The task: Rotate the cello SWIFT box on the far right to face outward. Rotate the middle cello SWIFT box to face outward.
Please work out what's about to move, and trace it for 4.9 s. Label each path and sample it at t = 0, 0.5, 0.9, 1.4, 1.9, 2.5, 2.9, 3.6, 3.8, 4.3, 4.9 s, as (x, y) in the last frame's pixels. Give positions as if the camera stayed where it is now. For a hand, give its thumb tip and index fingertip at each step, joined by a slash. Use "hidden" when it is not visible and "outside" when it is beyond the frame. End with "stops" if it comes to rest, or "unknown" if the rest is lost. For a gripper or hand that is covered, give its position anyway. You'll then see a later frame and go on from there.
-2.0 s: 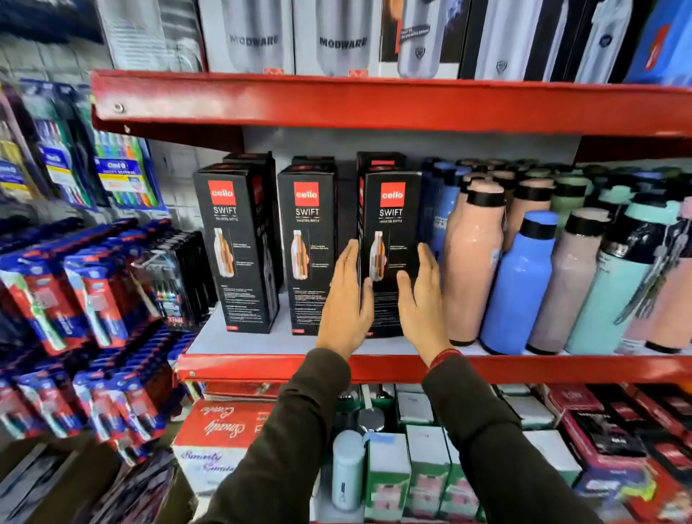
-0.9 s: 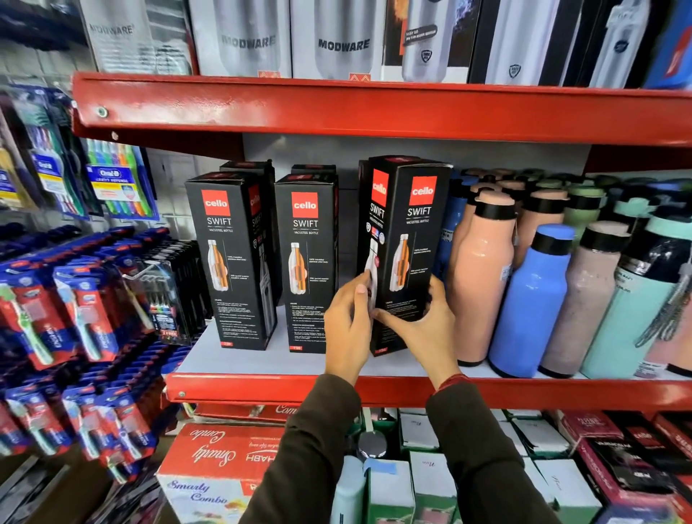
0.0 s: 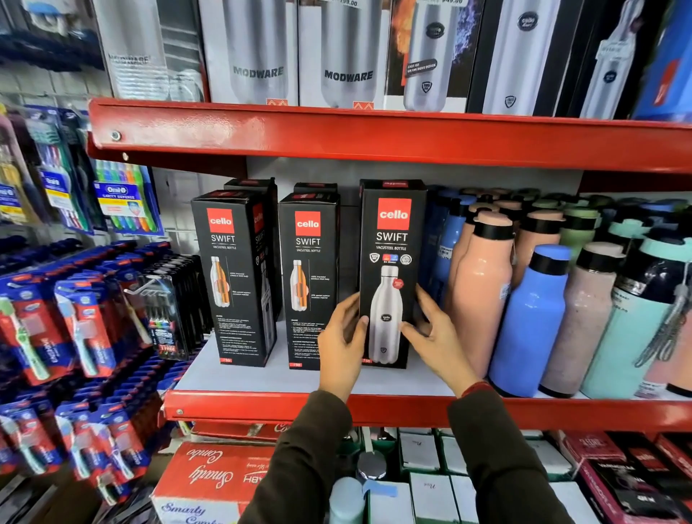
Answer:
left hand: (364, 321)/(359, 296) (359, 333)/(358, 304) (358, 334)/(353, 305) (302, 315)/(294, 284) (284, 318)/(285, 294) (265, 321)/(286, 298) (267, 310)/(269, 280) (275, 319)/(273, 300) (277, 321)/(276, 297) (279, 322)/(279, 297) (232, 302)/(236, 277)
right hand: (402, 326)/(413, 283) (402, 332)/(411, 293) (401, 335)/(410, 309) (355, 317)/(356, 301) (331, 324)/(337, 302) (285, 329)/(329, 293) (291, 329)/(331, 285) (322, 332)/(330, 292) (321, 329)/(332, 292) (322, 327)/(333, 293) (290, 315)/(292, 293)

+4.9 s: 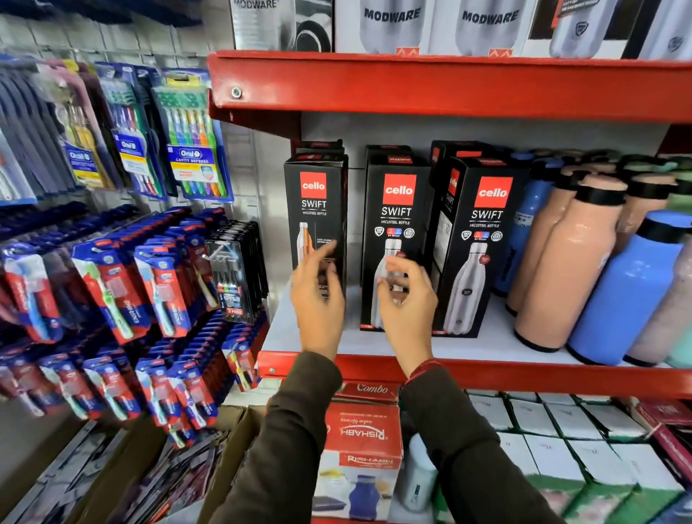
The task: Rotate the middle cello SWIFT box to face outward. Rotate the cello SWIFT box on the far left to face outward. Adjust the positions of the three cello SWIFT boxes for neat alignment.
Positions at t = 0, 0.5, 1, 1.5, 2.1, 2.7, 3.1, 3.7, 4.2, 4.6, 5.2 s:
black cello SWIFT bottle box: (316, 242) (319, 242) (320, 235) (310, 239) (307, 242) (314, 248) (310, 257) (307, 261) stops
left hand: (328, 269)/(331, 244) (294, 275)/(299, 263) (295, 269)/(294, 260) (273, 266)/(275, 246) (286, 276)/(288, 257) (289, 282)/(291, 269) (285, 298)/(282, 284) (280, 308)/(277, 295) (351, 307)/(353, 279) (371, 284)/(357, 261) (366, 288)/(360, 274)
right hand: (383, 282)/(386, 260) (336, 301)/(340, 271) (303, 300)/(334, 259) (298, 299)/(333, 257) (326, 291)/(338, 254) (329, 289)/(338, 263) (330, 300)/(335, 274) (329, 309)/(334, 282) (400, 291)/(410, 266) (408, 286)/(424, 261) (417, 294)/(418, 276)

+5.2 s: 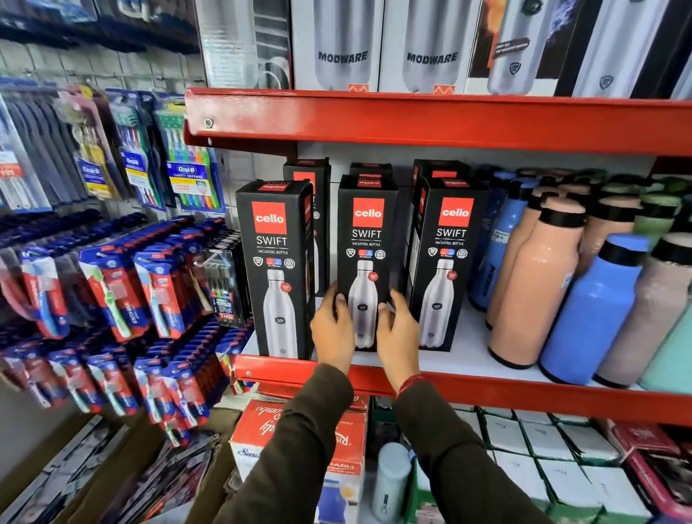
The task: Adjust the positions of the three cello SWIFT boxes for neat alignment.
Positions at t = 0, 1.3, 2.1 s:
left hand: (337, 298)/(335, 285) (384, 312)/(374, 278) (418, 294)/(415, 286)
right hand: (385, 306)/(390, 289) (447, 303)/(458, 284) (460, 301)/(465, 282)

